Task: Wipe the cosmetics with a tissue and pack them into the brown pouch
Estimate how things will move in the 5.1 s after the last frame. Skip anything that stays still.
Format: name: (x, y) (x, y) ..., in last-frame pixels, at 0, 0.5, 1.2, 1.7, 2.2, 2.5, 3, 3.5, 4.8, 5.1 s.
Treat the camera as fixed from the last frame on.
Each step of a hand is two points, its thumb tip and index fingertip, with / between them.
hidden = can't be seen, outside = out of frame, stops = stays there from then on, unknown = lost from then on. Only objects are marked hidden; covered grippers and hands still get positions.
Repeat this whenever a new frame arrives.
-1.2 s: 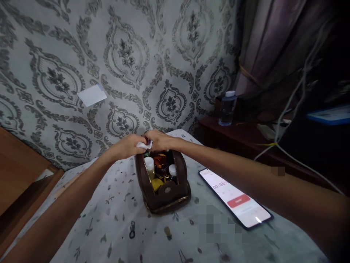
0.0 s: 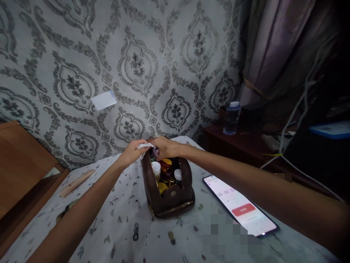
white tissue: (144, 145) (142, 144) (140, 147) (140, 146) (143, 145) (144, 144) hidden hidden (153, 148) (150, 148)
left hand: (151, 147)/(150, 148) (147, 145)/(146, 145) (142, 148)/(144, 146) (142, 148)/(144, 146) (144, 145)/(147, 144) (144, 146)/(148, 145) (152, 147)/(151, 144) (154, 146)/(152, 144) (154, 153)/(158, 149) (151, 153)/(156, 150)
right hand: (157, 160)/(150, 152) (159, 158)/(150, 153) (159, 155)/(153, 153) (157, 154)/(151, 150) (158, 151)/(153, 148) (159, 154)/(152, 147) (158, 157)/(153, 150) (159, 157)/(154, 150) (163, 171)/(159, 159) (166, 175)/(159, 159)

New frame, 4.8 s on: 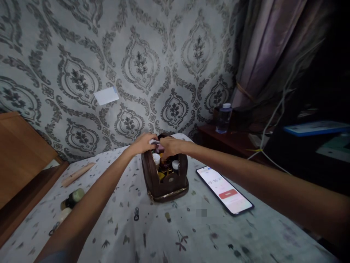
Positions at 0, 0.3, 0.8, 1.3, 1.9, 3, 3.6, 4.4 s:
white tissue: (154, 142) (152, 141) (152, 142) (142, 135) (140, 146) (76, 196) (73, 199) (78, 205)
green jar with dark green lid: (77, 196) (77, 196) (77, 196) (77, 196) (77, 196) hidden (86, 199) (100, 202)
left hand: (155, 146)/(159, 143) (153, 146)/(157, 144) (152, 146)/(157, 144) (144, 136)/(147, 136) (143, 147)/(144, 146) (79, 201)/(80, 189) (74, 211)/(84, 190) (80, 206)/(84, 199)
right hand: (163, 162)/(160, 151) (165, 165)/(158, 152) (163, 167)/(158, 153) (162, 150)/(158, 149) (155, 146)/(155, 143) (113, 234)/(102, 242) (86, 211)/(80, 196) (91, 213)/(96, 201)

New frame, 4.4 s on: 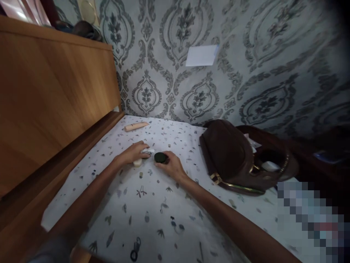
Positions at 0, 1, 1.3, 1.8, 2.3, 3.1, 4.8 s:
white tissue: (146, 151) (157, 161) (173, 167) (181, 177) (177, 178) (193, 189) (184, 191)
green jar with dark green lid: (161, 158) (162, 167) (178, 172) (183, 188) (187, 181) hidden (192, 194)
left hand: (150, 153)/(149, 149) (161, 156)/(161, 157) (178, 161)/(176, 160) (188, 171)/(185, 171) (181, 165)/(185, 172) (195, 185)/(190, 186) (190, 179)/(187, 177)
right hand: (156, 163)/(159, 156) (158, 174)/(159, 160) (171, 177)/(173, 168) (180, 198)/(183, 171) (193, 190)/(187, 174) (199, 183)/(188, 190) (185, 198)/(193, 171)

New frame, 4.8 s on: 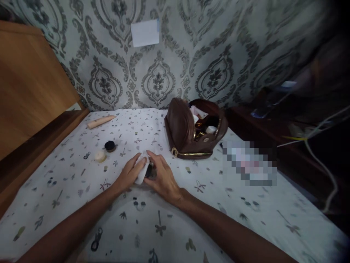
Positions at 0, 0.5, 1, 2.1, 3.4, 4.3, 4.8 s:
white tissue: (142, 169) (136, 160) (166, 166) (200, 160) (201, 160) (169, 170) (147, 179)
green jar with dark green lid: (149, 170) (147, 163) (188, 154) (212, 124) (202, 129) stops
left hand: (144, 158)/(147, 157) (146, 163)/(140, 162) (181, 158)/(181, 160) (194, 149)/(200, 144) (198, 147)/(202, 144) (168, 160)/(171, 157) (145, 169)/(149, 170)
right hand: (145, 175)/(144, 150) (143, 173)/(148, 151) (180, 162)/(187, 144) (209, 129)/(207, 118) (199, 133)/(196, 127) (222, 143)/(207, 141) (199, 137)/(197, 132)

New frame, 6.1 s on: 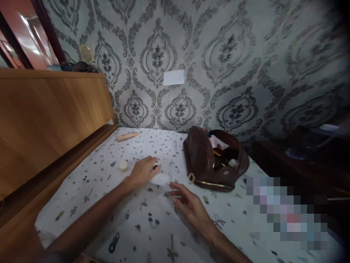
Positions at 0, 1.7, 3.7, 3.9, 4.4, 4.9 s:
white tissue: (159, 174) (187, 203) (201, 211) (232, 199) hidden hidden
small jar with black lid: (155, 167) (186, 190) (215, 194) (285, 182) (272, 165) (245, 155)
left hand: (159, 166)/(157, 167) (189, 185)/(184, 176) (205, 183)/(205, 180) (237, 186)/(233, 167) (207, 175)/(222, 170) (207, 173)/(215, 169)
right hand: (172, 195)/(168, 186) (180, 199)/(185, 179) (211, 202)/(214, 184) (273, 185)/(278, 174) (266, 168)/(268, 156) (243, 159)/(244, 155)

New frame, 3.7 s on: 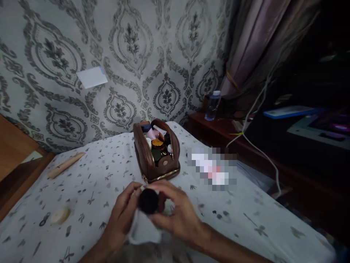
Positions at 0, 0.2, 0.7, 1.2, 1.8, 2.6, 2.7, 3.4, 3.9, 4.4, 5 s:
white tissue: (142, 228) (164, 196) hidden hidden (151, 176) (115, 220) (107, 225) (75, 203) (123, 196) (117, 203) (134, 199)
small jar with black lid: (149, 201) (189, 159) (183, 144) (166, 142) (156, 151) hidden hidden hidden hidden hidden hidden
small cream-colored jar: (60, 215) (60, 215) (60, 215) (60, 215) (60, 215) (60, 215) (60, 215) (98, 207) (129, 200) (128, 205) (139, 207)
left hand: (140, 191)/(146, 183) (165, 178)/(162, 158) (149, 175)/(160, 162) (148, 173)/(154, 164) (148, 171)/(150, 162) (117, 234)/(119, 211) (102, 235)/(110, 225) (75, 206)/(78, 204) (114, 191)/(120, 202) (116, 193)/(114, 208) (130, 210)/(136, 192)
right hand: (145, 215)/(144, 191) (184, 166)/(185, 153) (180, 149)/(179, 136) (165, 147)/(164, 143) (158, 158)/(150, 151) (151, 205)/(147, 217) (136, 221)/(129, 234) (114, 234)/(113, 231) (117, 219)/(124, 202) (116, 221)/(119, 209) (129, 213)/(131, 203)

